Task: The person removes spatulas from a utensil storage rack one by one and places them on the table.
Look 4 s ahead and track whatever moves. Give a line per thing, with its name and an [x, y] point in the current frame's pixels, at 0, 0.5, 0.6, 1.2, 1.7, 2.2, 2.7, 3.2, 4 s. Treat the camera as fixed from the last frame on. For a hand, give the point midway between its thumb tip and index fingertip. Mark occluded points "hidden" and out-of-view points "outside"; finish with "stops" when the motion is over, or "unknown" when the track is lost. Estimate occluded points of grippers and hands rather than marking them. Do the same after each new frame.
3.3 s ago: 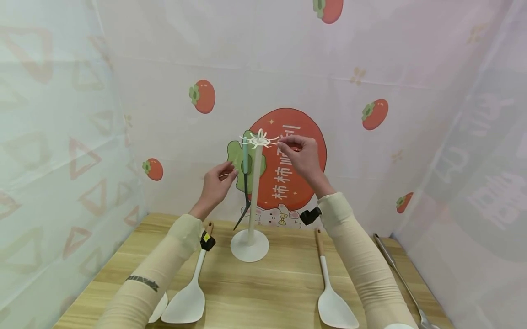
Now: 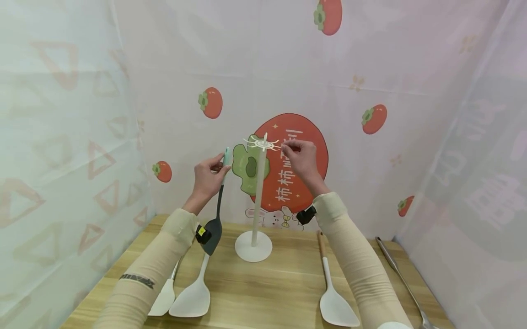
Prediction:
black spatula with mint-green handle: [219, 201] [202, 209] [200, 210] [184, 217] [170, 224] [159, 234] [155, 239] [149, 242] [152, 245]
left hand: [223, 159] [206, 165] [204, 166] [191, 171] [180, 177] [171, 186] [165, 192] [160, 198] [165, 205]

